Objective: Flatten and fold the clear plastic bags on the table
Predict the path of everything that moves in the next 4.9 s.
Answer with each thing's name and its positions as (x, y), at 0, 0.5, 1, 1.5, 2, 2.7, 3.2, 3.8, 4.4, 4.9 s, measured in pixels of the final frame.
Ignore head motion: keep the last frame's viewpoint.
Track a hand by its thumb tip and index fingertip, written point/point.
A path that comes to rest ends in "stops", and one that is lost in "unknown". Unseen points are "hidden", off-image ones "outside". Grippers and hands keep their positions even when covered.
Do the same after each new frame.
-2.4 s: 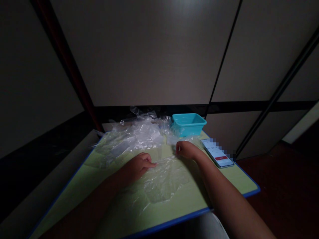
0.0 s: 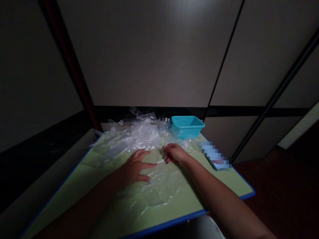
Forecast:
clear plastic bag: (159, 183) (159, 183) (158, 184) (158, 185) (158, 184) (156, 182) (156, 179) (154, 180) stops
left hand: (150, 182)/(156, 166) (150, 183)/(155, 164) (148, 183)/(153, 164) (145, 185)/(151, 163) (146, 175)/(151, 163) (145, 172)/(148, 158) (144, 176)/(148, 159) (141, 161)/(137, 158) (140, 162)/(137, 162) (148, 162)/(149, 149)

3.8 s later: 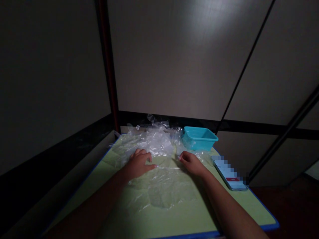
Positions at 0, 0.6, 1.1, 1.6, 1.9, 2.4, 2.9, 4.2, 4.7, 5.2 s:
left hand: (154, 166)/(150, 163) (153, 167)/(150, 167) (161, 168)/(163, 155) (164, 184)/(165, 163) (163, 179)/(161, 160) (162, 180)/(164, 164) (159, 171)/(164, 160) (159, 164)/(160, 156) (159, 175)/(163, 156) (166, 172)/(165, 170)
right hand: (178, 158)/(182, 161) (174, 160)/(174, 165) (174, 159)/(173, 165) (174, 160)/(174, 166) (174, 161)/(175, 166) (180, 155)/(179, 158) (179, 155)/(179, 158) outside/(163, 212) (184, 233)/(162, 213) (182, 214)/(164, 202)

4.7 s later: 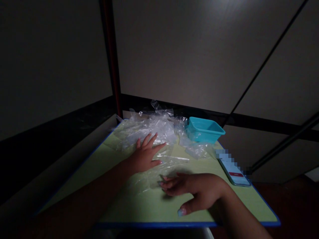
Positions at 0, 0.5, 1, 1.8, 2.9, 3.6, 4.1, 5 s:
clear plastic bag: (160, 174) (162, 170) (165, 167) (170, 162) stops
left hand: (159, 162)/(165, 144) (167, 160)/(166, 158) (162, 175)/(164, 170) (163, 161)/(157, 163) (156, 159)/(151, 161) (157, 160)/(154, 161) (159, 155)/(155, 160) (158, 154)/(158, 157)
right hand: (183, 222)/(161, 199) (183, 204)/(164, 189) (183, 171)/(169, 175) (185, 169)/(184, 166) (185, 164)/(183, 166) (186, 160)/(186, 162) (184, 160)/(184, 161) (187, 157)/(187, 158)

